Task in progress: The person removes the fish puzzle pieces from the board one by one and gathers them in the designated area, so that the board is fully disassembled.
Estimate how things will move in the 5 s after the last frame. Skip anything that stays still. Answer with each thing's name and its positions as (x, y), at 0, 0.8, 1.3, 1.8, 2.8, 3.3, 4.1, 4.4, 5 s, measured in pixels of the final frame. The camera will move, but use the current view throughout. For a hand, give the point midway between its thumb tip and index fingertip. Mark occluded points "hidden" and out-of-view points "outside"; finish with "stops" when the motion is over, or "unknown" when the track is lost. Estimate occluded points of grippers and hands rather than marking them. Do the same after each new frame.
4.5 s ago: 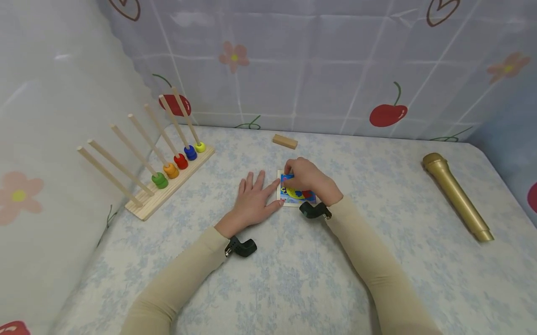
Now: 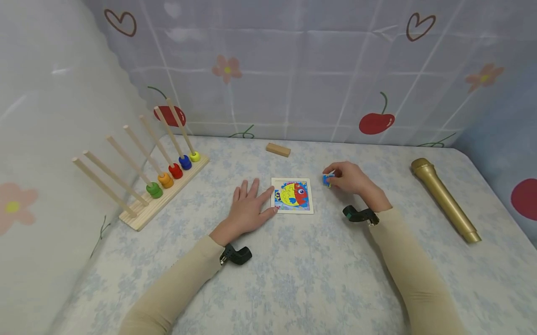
right hand: (328, 177) (326, 179) (327, 179) (327, 178) (301, 174) (291, 181) stops

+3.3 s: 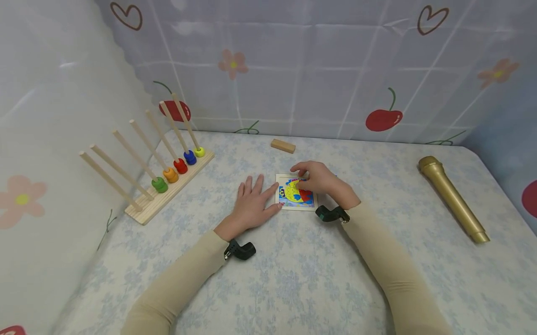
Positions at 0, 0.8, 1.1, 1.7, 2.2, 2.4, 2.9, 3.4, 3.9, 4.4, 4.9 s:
blue and yellow puzzle piece: (294, 181) (295, 182) (295, 181) (296, 181) (296, 180) (297, 180) (298, 180) (313, 173) (340, 174) stops
right hand: (296, 178) (295, 182) (296, 182) (297, 182) (297, 182) (297, 183) (299, 182) (317, 174) (342, 172) (347, 174) (345, 176)

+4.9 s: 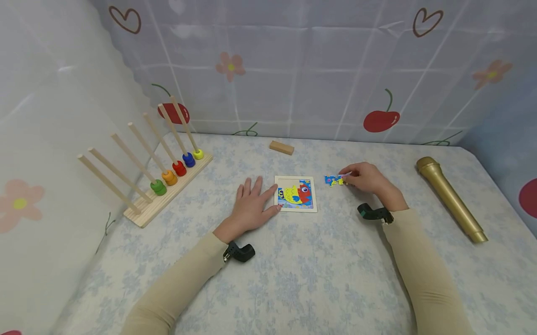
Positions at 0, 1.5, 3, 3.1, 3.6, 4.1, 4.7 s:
right hand: (343, 177) (345, 177) (332, 168) (325, 167) (306, 171) (305, 181) (303, 186)

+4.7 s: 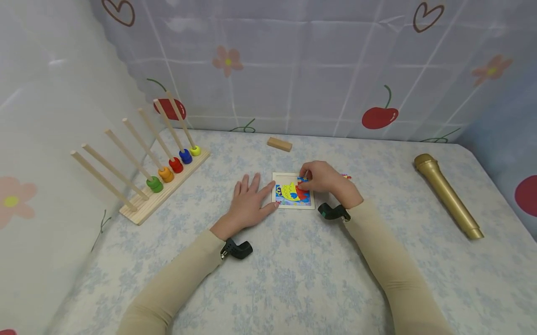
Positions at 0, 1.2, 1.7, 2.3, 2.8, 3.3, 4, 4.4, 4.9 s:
fish-eye corner puzzle piece: (303, 181) (303, 179) (303, 179) (302, 178) (303, 178) (306, 174) (325, 165) (346, 167) (357, 174)
right hand: (302, 183) (302, 182) (302, 182) (300, 179) (303, 175) (307, 171) (327, 162) (347, 165) (359, 172)

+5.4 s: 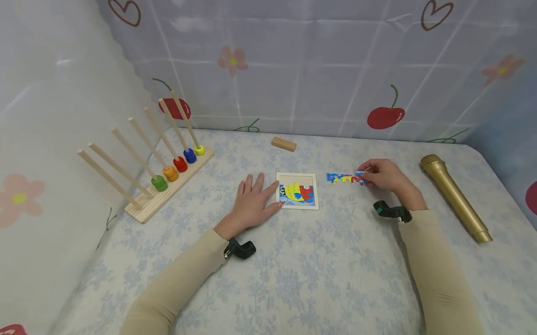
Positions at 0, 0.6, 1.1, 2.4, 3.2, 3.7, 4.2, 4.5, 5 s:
right hand: (363, 174) (362, 175) (362, 176) (364, 173) (364, 171) (359, 168) (325, 164) (315, 167) (306, 184)

